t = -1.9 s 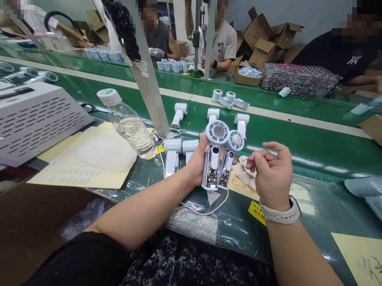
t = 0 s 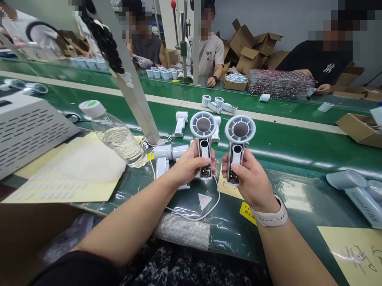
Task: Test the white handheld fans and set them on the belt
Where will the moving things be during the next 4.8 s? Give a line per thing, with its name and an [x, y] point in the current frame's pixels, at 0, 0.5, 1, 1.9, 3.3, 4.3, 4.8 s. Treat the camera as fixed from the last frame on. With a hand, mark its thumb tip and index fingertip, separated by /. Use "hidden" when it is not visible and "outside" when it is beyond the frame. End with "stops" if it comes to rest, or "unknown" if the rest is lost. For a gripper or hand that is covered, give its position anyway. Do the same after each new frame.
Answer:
white handheld fan: [204, 144] [203, 144] [206, 146] [205, 149] [215, 153] [215, 155] [213, 169]
white handheld fan: [238, 147] [235, 149] [236, 152] [237, 151] [241, 153] [233, 159] [246, 169]
left hand: [214, 160]/[211, 146] [214, 160]/[211, 144] [213, 156]/[211, 146] [215, 150]/[205, 147] [215, 154]/[213, 148] [212, 152]/[205, 153] [219, 172]/[224, 157]
right hand: [229, 162]/[230, 154] [228, 161]/[228, 155] [230, 159]/[229, 157] [239, 148]/[233, 155] [252, 151]/[246, 143] [244, 156]/[237, 146] [229, 180]/[241, 154]

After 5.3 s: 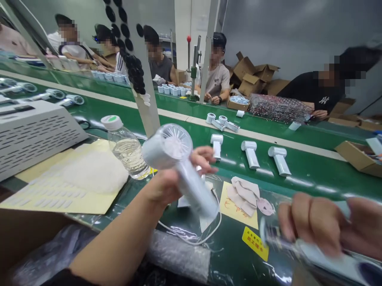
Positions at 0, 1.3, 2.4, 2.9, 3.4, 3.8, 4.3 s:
white handheld fan: [179, 167] [217, 172] outside outside hidden hidden hidden
white handheld fan: hidden [234, 169] outside outside hidden hidden hidden
white handheld fan: [250, 153] [250, 153] [250, 153] [275, 136] [204, 164] [201, 164] [207, 171]
white handheld fan: [279, 160] [279, 160] [279, 160] [292, 136] [217, 156] [215, 159] [215, 179]

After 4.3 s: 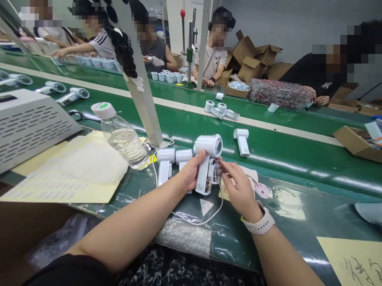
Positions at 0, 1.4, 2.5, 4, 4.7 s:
white handheld fan: [207, 161] [188, 150] [188, 148] [203, 154] [211, 149]
white handheld fan: [215, 169] [203, 148] [205, 147] [217, 153] [252, 152]
white handheld fan: [242, 140] [242, 140] [242, 140] [230, 162] [222, 172]
white charging cable: [201, 224] [197, 232] [199, 222] stops
white wiping cloth: [249, 176] [249, 176] [239, 181] [237, 184] hidden
left hand: [202, 147]/[219, 159] [175, 136]/[196, 151] [174, 133]/[197, 149] [193, 142]/[207, 158] [210, 149]/[215, 155]
right hand: [224, 173]/[217, 163] [205, 181]/[204, 195] [237, 168]/[236, 177] [236, 163]/[240, 154] [237, 168]/[236, 159]

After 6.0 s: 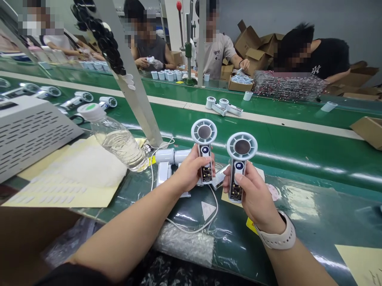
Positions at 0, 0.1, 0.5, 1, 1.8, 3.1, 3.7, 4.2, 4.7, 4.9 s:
white handheld fan: [205, 150] [204, 151] [209, 152] [212, 153] [216, 162] [227, 162] [225, 163] [223, 205] [173, 182] [186, 150]
white handheld fan: [240, 164] [243, 167] [244, 163] [245, 161] [252, 160] [259, 167] [252, 169] [270, 202] [365, 230] [306, 181]
left hand: [214, 161]/[210, 150] [215, 162]/[211, 150] [220, 162]/[215, 151] [221, 160]/[214, 156] [219, 169]/[221, 159] [222, 170]/[217, 160] [223, 163]/[216, 161] [226, 180]/[238, 176] [216, 164]/[216, 137] [209, 159]/[212, 150]
right hand: [234, 171]/[232, 168] [235, 172]/[232, 170] [236, 169]/[236, 166] [239, 167]/[237, 167] [261, 163]/[245, 159] [263, 160]/[248, 156] [253, 164]/[240, 159] [245, 202]/[251, 163] [329, 220]/[323, 195] [272, 177]/[272, 162]

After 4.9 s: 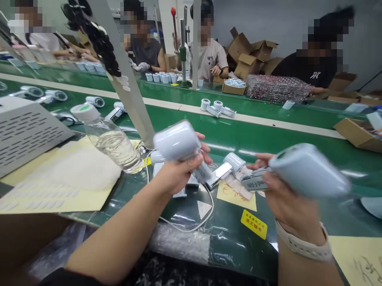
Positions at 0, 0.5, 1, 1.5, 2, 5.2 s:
white handheld fan: [182, 149] [208, 167] [216, 163] [215, 194] [205, 173] [236, 188]
white handheld fan: [292, 175] [235, 176] [245, 169] [257, 191] [241, 178] [270, 177]
left hand: [204, 156]/[207, 149] [210, 150]/[214, 158] [229, 183]/[220, 159] [222, 174]/[228, 175] [198, 165]/[226, 164] [220, 164]/[215, 165]
right hand: [263, 172]/[263, 159] [230, 166]/[229, 158] [227, 178]/[238, 152] [233, 193]/[251, 165] [238, 166]/[238, 158] [281, 179]/[243, 181]

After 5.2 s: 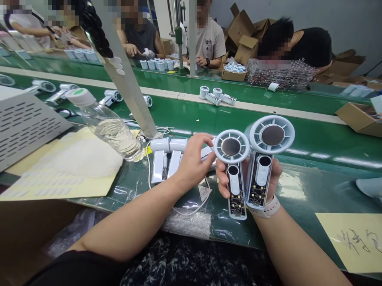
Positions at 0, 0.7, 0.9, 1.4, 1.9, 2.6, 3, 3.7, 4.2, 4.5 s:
white handheld fan: [233, 169] [227, 160] [229, 160] [226, 156] [221, 156] [221, 156] [222, 155] [222, 155] [223, 155] [226, 154]
white handheld fan: [266, 156] [253, 151] [254, 149] [252, 147] [245, 149] [245, 149] [246, 148] [245, 148] [246, 147] [250, 145]
left hand: [218, 149]/[213, 151] [227, 159]/[224, 156] [226, 159]/[221, 161] [219, 160]/[220, 159] [214, 158]/[215, 160] [213, 158]/[214, 161] [213, 159]/[215, 161] [215, 158]/[216, 159] [213, 155]/[214, 158] [217, 150]/[215, 154]
right hand: [277, 159]/[240, 161] [261, 149]/[235, 150] [263, 149]/[238, 152] [259, 150]/[245, 148] [246, 153]/[236, 146] [242, 156]/[234, 143] [246, 153]/[236, 143] [244, 152]/[233, 144] [246, 151]/[233, 147] [255, 146]/[241, 146]

